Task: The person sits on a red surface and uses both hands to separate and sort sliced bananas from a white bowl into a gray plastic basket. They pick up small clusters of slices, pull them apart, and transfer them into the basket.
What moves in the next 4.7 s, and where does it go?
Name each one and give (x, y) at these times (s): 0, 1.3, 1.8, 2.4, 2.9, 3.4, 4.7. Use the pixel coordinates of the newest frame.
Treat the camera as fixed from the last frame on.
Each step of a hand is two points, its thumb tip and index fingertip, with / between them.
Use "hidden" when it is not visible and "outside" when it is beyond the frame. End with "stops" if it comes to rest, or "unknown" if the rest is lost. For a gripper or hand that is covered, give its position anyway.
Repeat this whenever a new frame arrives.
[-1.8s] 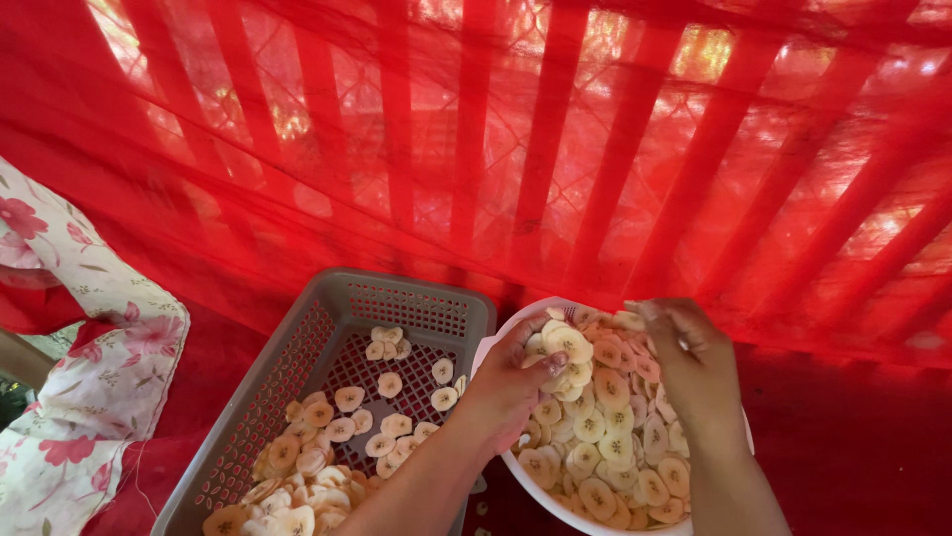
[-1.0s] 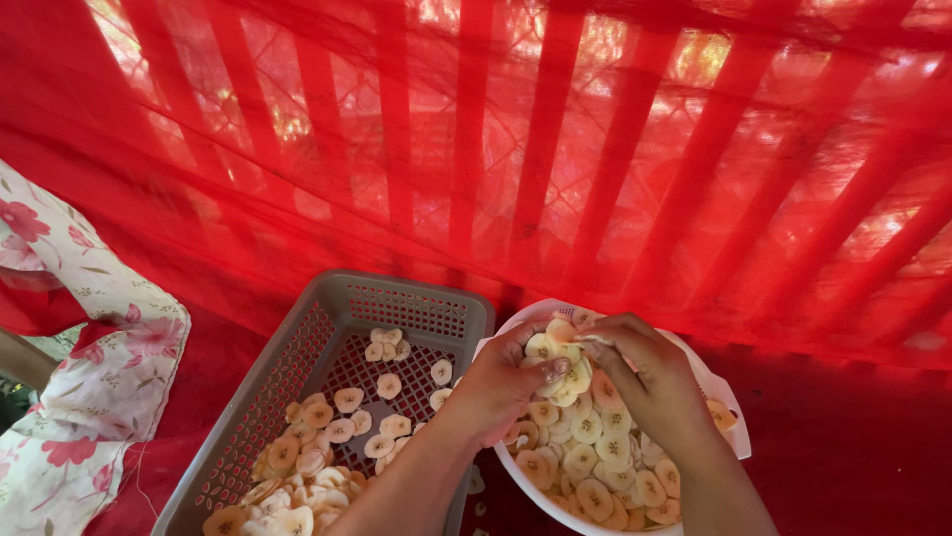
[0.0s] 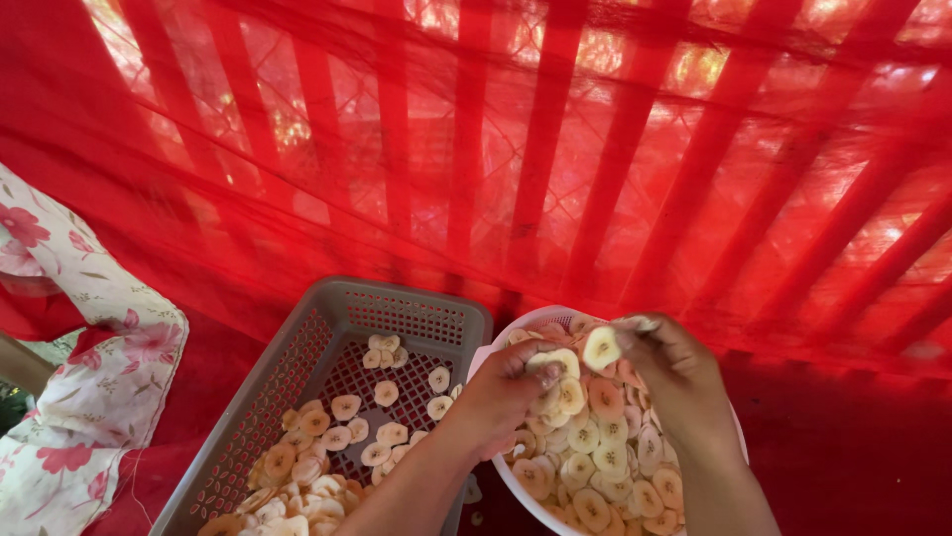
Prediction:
clump of banana slices: (556, 381) (573, 391) (568, 381) (562, 378) (561, 377) (544, 363) (578, 389)
left hand: (559, 372)/(572, 353) (552, 407)/(567, 327) (559, 369)/(570, 355) (554, 367)/(555, 360) (554, 367)/(555, 363) (517, 361)/(528, 312) (550, 397)/(552, 316)
right hand: (622, 338)/(616, 328) (581, 369)/(579, 348) (603, 358)/(592, 346) (596, 363)/(583, 345) (585, 365)/(576, 338) (589, 362)/(590, 337) (588, 366)/(581, 350)

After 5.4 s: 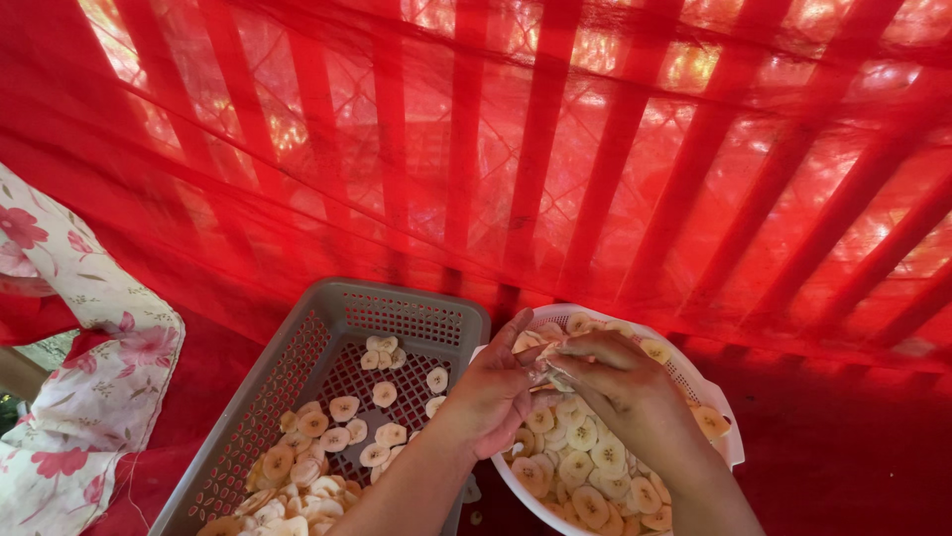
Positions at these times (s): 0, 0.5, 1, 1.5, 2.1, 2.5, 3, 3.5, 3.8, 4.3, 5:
clump of banana slices: (547, 362) (549, 365) (553, 353) (559, 365) (557, 361) (566, 365) (561, 370) (551, 361) (570, 365) (554, 357) (550, 353)
left hand: (540, 370)/(531, 312) (543, 378)/(529, 315) (532, 362)/(521, 304) (539, 370)/(529, 306) (544, 365)/(536, 307) (557, 368)/(553, 314) (550, 360)/(552, 317) (534, 355)/(538, 313) (555, 377)/(547, 312) (546, 367)/(529, 302) (540, 355)/(505, 289)
right hand: (564, 386)/(549, 357) (566, 386)/(557, 358) (571, 376)/(566, 342) (578, 368)/(570, 348) (570, 373)/(560, 351) (590, 353)/(584, 333) (585, 361)/(582, 339) (559, 384)/(546, 352) (582, 367)/(570, 345) (592, 350)/(589, 329) (610, 338)/(607, 322)

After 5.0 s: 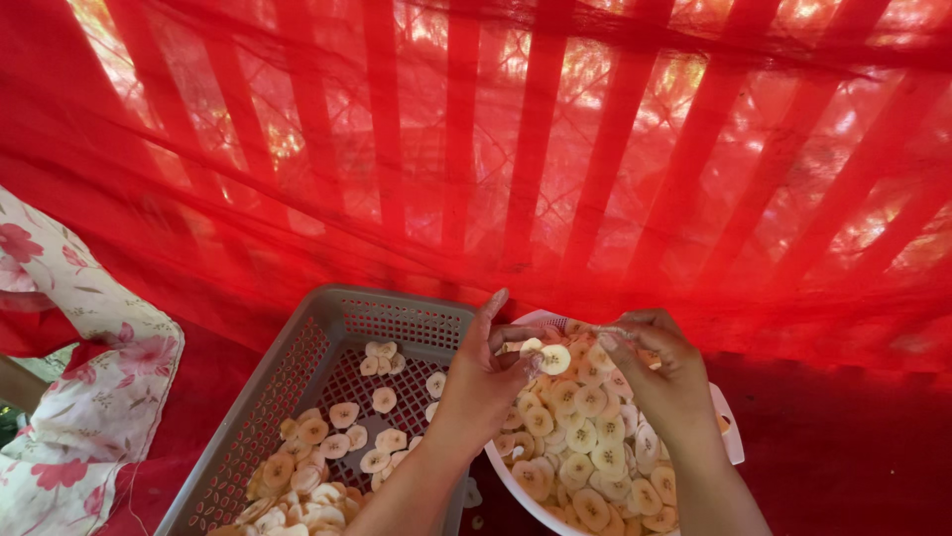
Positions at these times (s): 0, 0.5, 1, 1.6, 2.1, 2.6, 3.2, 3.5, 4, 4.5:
clump of banana slices: (546, 357) (527, 341) hidden hidden hidden hidden hidden hidden hidden hidden
clump of banana slices: hidden hidden hidden hidden hidden hidden (420, 497) (412, 506) (367, 365) (522, 345)
left hand: (536, 359)/(500, 294) (517, 349)/(487, 282) (481, 350)/(493, 296) (437, 453)/(421, 403) (429, 484)/(405, 459) (422, 505)/(428, 465) (404, 535)/(408, 500) outside/(413, 490) (369, 354)/(389, 350) (511, 324)/(520, 315)
right hand: (605, 341)/(602, 325) (597, 350)/(595, 341) (593, 358)/(583, 350) (602, 351)/(595, 348) (601, 348)/(593, 346) (600, 352)/(591, 349) (599, 353)/(591, 350) (600, 355)/(593, 351) (596, 358)/(588, 355) (570, 375)/(561, 344)

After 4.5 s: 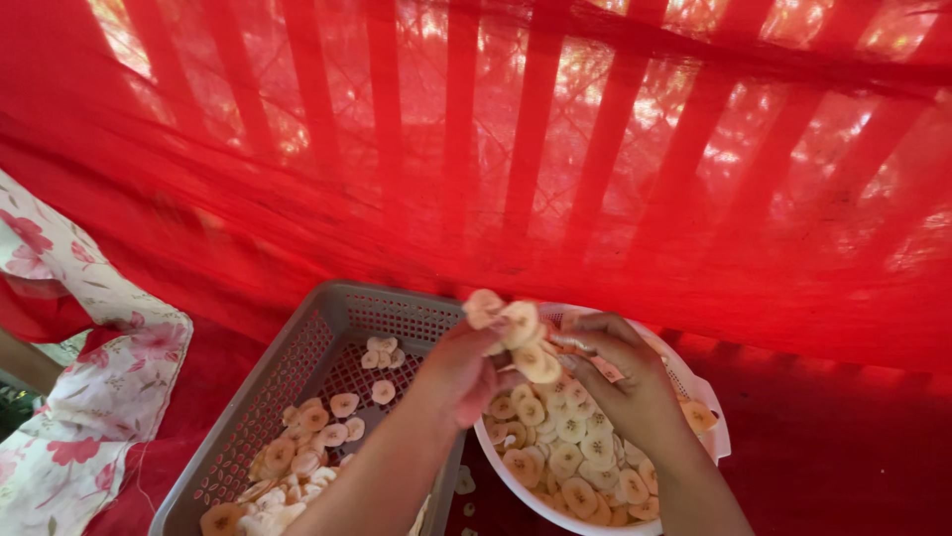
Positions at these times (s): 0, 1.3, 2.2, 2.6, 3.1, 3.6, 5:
clump of banana slices: (516, 337) (547, 370) (555, 386) (559, 390) (563, 394) (547, 364) (555, 375)
left hand: (505, 316)/(515, 307) (554, 355)/(556, 338) (547, 366)/(561, 359) (551, 374)/(562, 359) (551, 376)/(565, 363) (531, 335)/(548, 331) (549, 351)/(559, 341)
right hand: (560, 366)/(553, 335) (573, 363)/(558, 331) (572, 349)/(565, 326) (585, 341)/(574, 327) (601, 335)/(589, 324) (564, 350)/(559, 324) (605, 324)/(606, 314)

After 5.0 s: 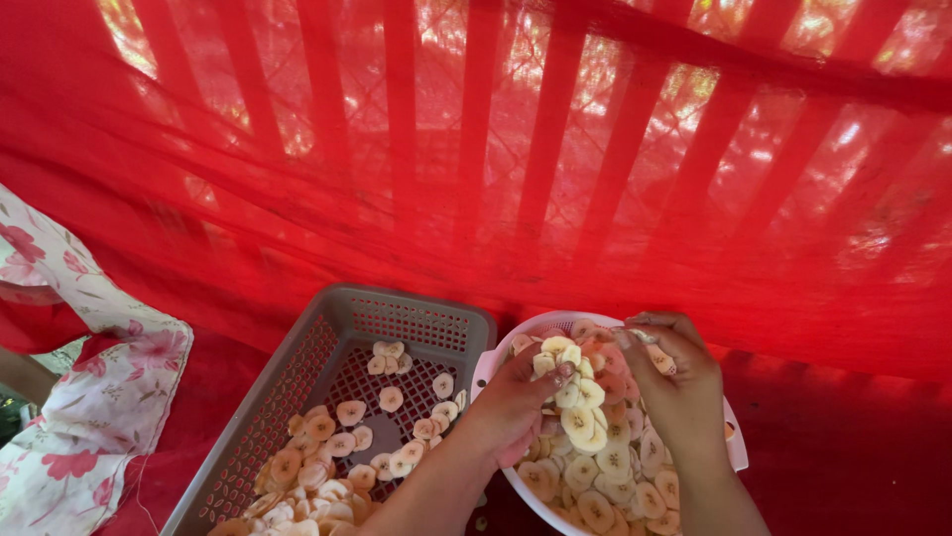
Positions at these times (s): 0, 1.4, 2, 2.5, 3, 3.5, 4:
clump of banana slices: (573, 390) (557, 373) (577, 408) (568, 397) (565, 401) (572, 416) (570, 405)
left hand: (566, 366)/(575, 355) (563, 371)/(562, 338) (580, 412)/(590, 367) (570, 386)/(575, 358) (566, 387)/(576, 359) (571, 401)/(589, 377) (567, 373)/(579, 366)
right hand: (626, 338)/(627, 328) (617, 348)/(609, 333) (595, 368)/(584, 351) (614, 348)/(608, 328) (574, 379)/(568, 357) (573, 394)/(572, 371) (587, 371)/(585, 347)

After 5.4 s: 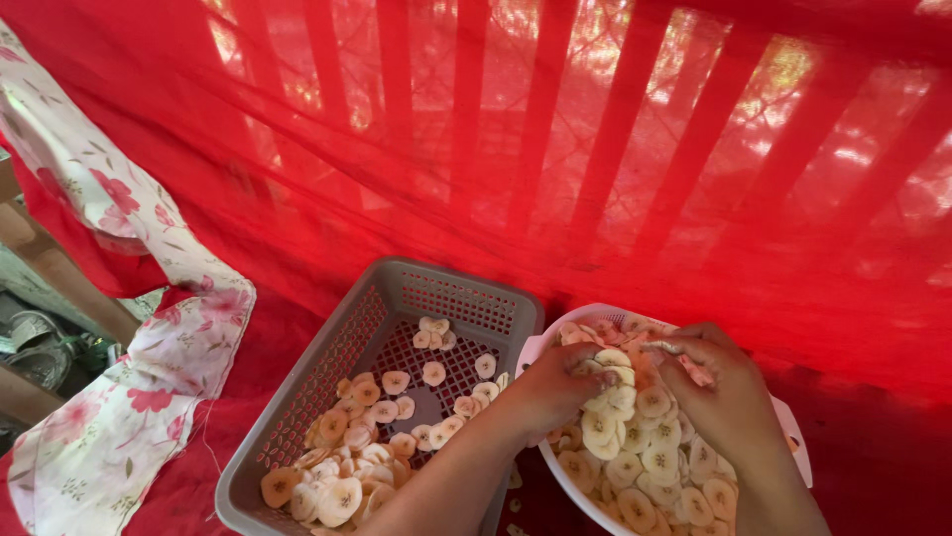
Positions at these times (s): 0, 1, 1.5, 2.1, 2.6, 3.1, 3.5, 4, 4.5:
clump of banana slices: (607, 399) (580, 347) (619, 385) (616, 372) (604, 363) (608, 361) (594, 351) (607, 341) (606, 352)
left hand: (615, 378)/(622, 368) (563, 341)/(575, 304) (604, 369)/(613, 331) (600, 360)/(609, 326) (582, 337)/(593, 313) (578, 340)/(587, 312) (565, 336)/(569, 312) (598, 349)/(604, 311) (607, 359)/(612, 322)
right hand: (664, 363)/(654, 341) (652, 355)/(658, 338) (659, 380)/(653, 357) (617, 391)/(606, 363) (656, 348)/(665, 341) (645, 361)/(642, 346) (641, 358)/(641, 345) (631, 365)/(639, 332) (632, 359)/(629, 336)

